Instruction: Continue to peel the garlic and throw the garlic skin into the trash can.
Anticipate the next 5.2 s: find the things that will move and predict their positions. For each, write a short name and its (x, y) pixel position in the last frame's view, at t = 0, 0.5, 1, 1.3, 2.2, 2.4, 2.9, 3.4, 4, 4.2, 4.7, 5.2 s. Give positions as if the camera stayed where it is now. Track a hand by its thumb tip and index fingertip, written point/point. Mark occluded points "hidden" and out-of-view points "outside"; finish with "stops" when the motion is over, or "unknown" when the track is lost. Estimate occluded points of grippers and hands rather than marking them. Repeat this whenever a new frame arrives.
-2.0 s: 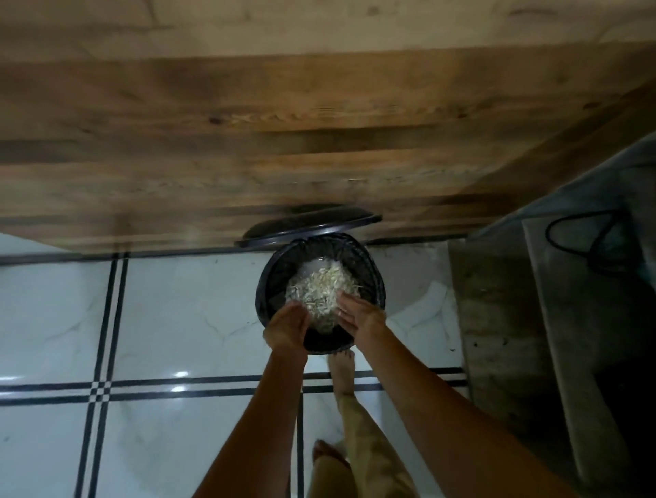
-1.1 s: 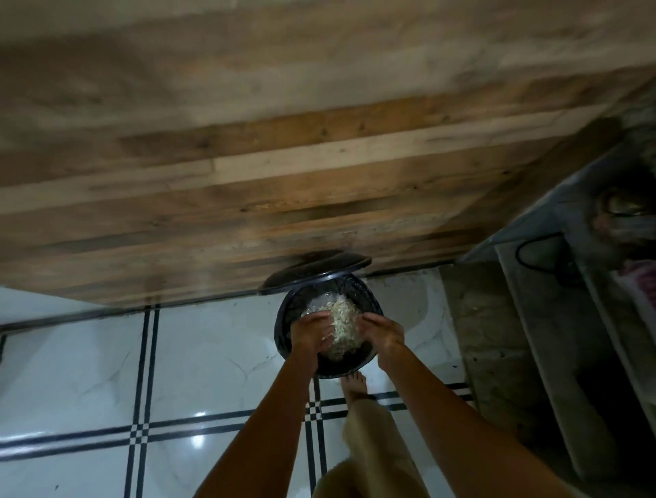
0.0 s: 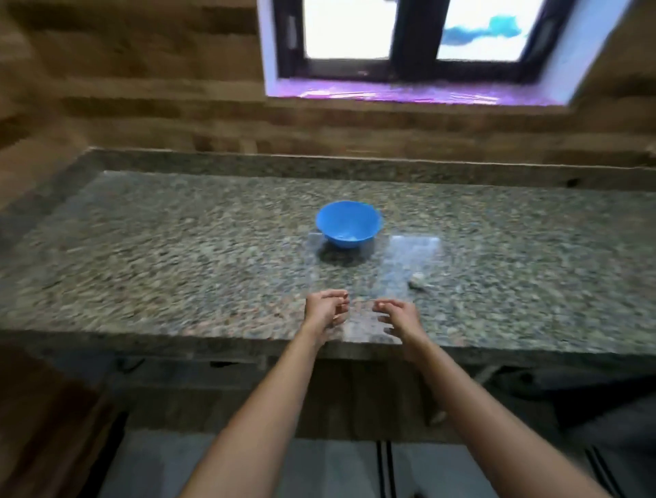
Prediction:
garlic bulb: (417, 280) (417, 280) (417, 280) (416, 281) (415, 274) (415, 272) (417, 271) (413, 279) (411, 282) (412, 282) (421, 281) (444, 276)
left hand: (340, 303)/(347, 296) (335, 283)/(332, 275) (330, 273)/(334, 274) (345, 226)/(342, 224) (413, 274)/(411, 269) (416, 272)/(414, 264) (409, 274)/(409, 267) (407, 280)/(404, 271) (409, 283)/(406, 276) (412, 282)/(405, 277) (390, 281)/(388, 282) (388, 276)/(390, 282)
right hand: (379, 307)/(370, 302) (429, 287)/(427, 267) (414, 283)/(415, 266) (413, 283)/(414, 270) (421, 271)/(414, 267) (416, 274)/(409, 268) (420, 268)/(411, 269) (414, 281)/(411, 273) (412, 287)/(409, 280) (411, 286)/(409, 280) (417, 281)/(418, 273) (404, 288)/(396, 272)

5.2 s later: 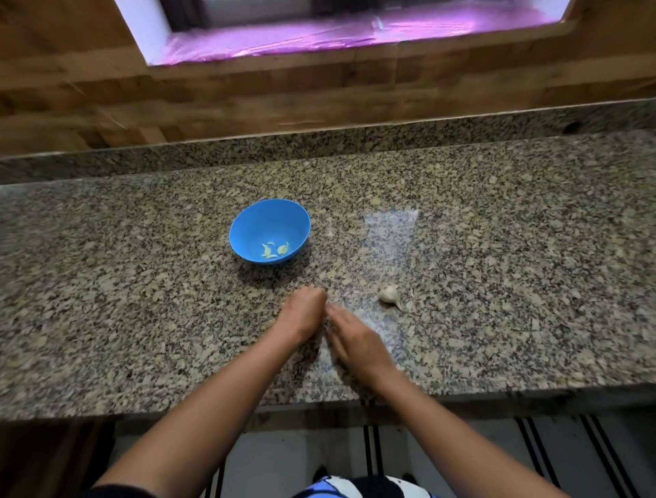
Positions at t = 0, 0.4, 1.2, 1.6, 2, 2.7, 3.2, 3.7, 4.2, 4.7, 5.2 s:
garlic clove: hidden hidden (327, 317) (323, 313) (317, 310) (336, 312) (287, 303) (278, 311) stops
garlic skin scrap: hidden hidden hidden hidden hidden hidden (322, 321) hidden hidden hidden outside
garlic skin scrap: hidden hidden hidden hidden hidden hidden (349, 314) hidden hidden hidden outside
left hand: (319, 301)/(321, 308) (314, 304)/(318, 308) (325, 316)/(328, 327) (318, 308)/(320, 309) (308, 304)/(312, 313) (334, 316)/(335, 306) (282, 304)/(281, 296) (331, 341)/(337, 332) (362, 294)/(366, 282) (304, 343)/(307, 342) outside
right hand: (330, 326)/(323, 300) (323, 337)/(340, 298) (331, 313)/(332, 319) (326, 313)/(323, 325) (323, 309)/(320, 322) (342, 306)/(338, 325) (350, 310)/(346, 318) (361, 321)/(359, 327) (396, 329)/(392, 335) (346, 329)/(341, 335) outside

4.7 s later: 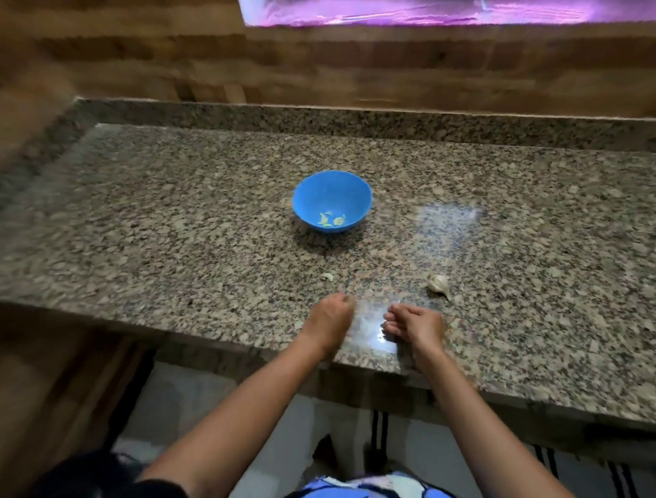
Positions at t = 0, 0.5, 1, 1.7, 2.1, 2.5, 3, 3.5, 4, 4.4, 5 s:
garlic skin scrap: hidden (94, 446) outside outside outside outside outside outside hidden hidden hidden
garlic skin scrap: hidden (135, 417) outside outside outside outside outside outside hidden hidden hidden
left hand: (346, 311)/(349, 312) (89, 453)/(79, 451) outside outside outside outside outside outside outside outside (221, 290)/(226, 278)
right hand: (390, 306)/(384, 311) (137, 424)/(135, 434) outside outside outside outside outside outside outside outside (235, 286)/(237, 274)

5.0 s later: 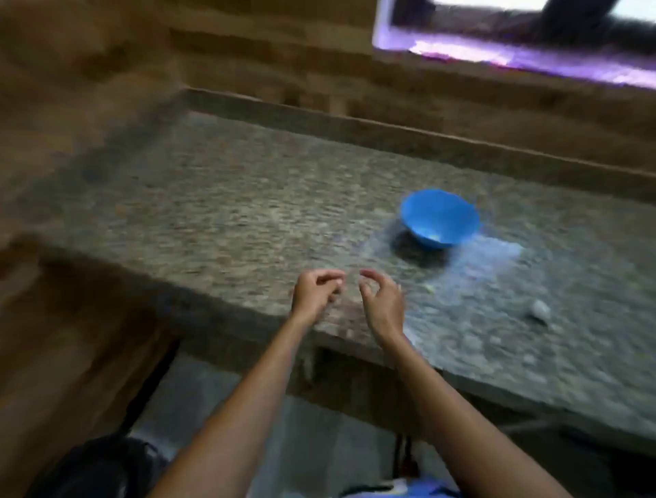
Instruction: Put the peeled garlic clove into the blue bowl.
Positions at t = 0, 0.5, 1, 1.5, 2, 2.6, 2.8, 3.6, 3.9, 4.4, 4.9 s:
garlic bulb: (539, 311) (565, 304) (556, 284) (551, 270) (546, 272) (537, 284) (537, 285) (566, 288) stops
left hand: (336, 285)/(344, 275) (429, 301)/(432, 296) (502, 240)/(506, 228) (519, 289)/(522, 274) (512, 287)/(509, 272) (501, 293)/(503, 287) (505, 292)/(509, 289) (487, 295)/(486, 288) (482, 302)/(486, 295) (491, 300)/(496, 292) (488, 303)/(495, 291)
right hand: (361, 283)/(358, 272) (530, 313)/(541, 295) (528, 291)/(523, 286) (517, 287)/(507, 277) (519, 288)/(513, 285) (503, 297)/(505, 290) (505, 296)/(506, 291) (485, 291)/(476, 294) (481, 297)/(482, 299) (490, 298)/(491, 297) (495, 303)/(488, 302)

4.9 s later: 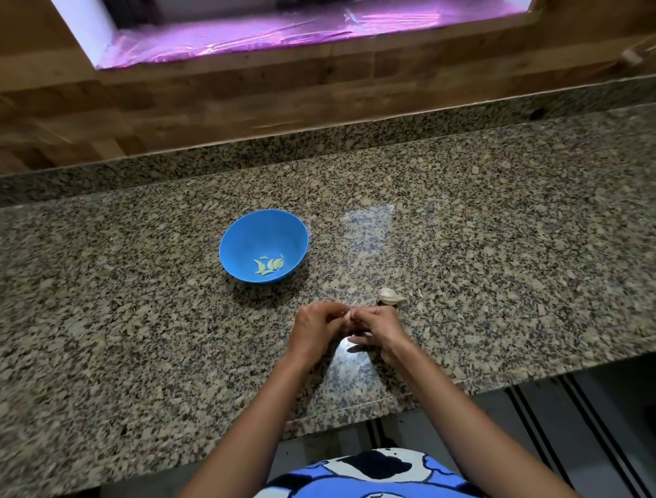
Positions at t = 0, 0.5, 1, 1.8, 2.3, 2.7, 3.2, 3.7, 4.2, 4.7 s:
garlic clove: (348, 315) hidden hidden (346, 303) (350, 302) (347, 303) (345, 306) (353, 304) (347, 309) (307, 310)
left hand: (345, 318)/(348, 301) (339, 312)/(340, 308) (339, 311)/(339, 312) (346, 301)/(349, 298) (344, 298)/(346, 313) (341, 300)/(351, 312) (337, 307)/(336, 324) (336, 319)/(335, 314) (342, 313)/(343, 302) (302, 309)/(301, 303)
right hand: (352, 314)/(344, 318) (367, 313)/(369, 311) (366, 324)/(365, 309) (346, 305)/(340, 307) (354, 297)/(350, 311) (350, 304)/(347, 306) (348, 304)/(346, 320) (354, 303)/(351, 314) (352, 311)/(344, 318) (360, 308)/(358, 311)

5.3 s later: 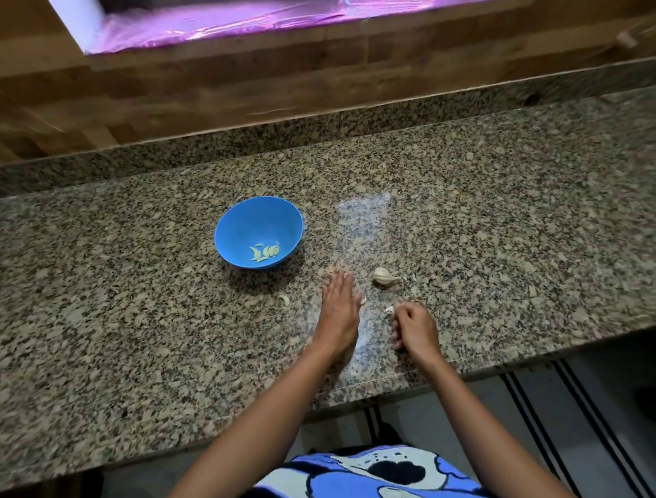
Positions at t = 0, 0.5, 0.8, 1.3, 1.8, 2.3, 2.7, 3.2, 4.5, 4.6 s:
garlic clove: (285, 300) (285, 300) (285, 300) hidden hidden hidden hidden hidden (274, 250) hidden
garlic skin scrap: (390, 310) (364, 322) (281, 337) outside outside outside hidden hidden hidden hidden
left hand: (359, 292)/(350, 270) (327, 338)/(332, 336) (262, 347)/(259, 334) outside outside outside outside outside (274, 265)/(277, 255) (258, 235)/(260, 229)
right hand: (394, 304)/(385, 316) (365, 317)/(362, 322) (283, 334)/(279, 343) outside outside outside outside outside (386, 273)/(385, 253) (382, 278)/(381, 257)

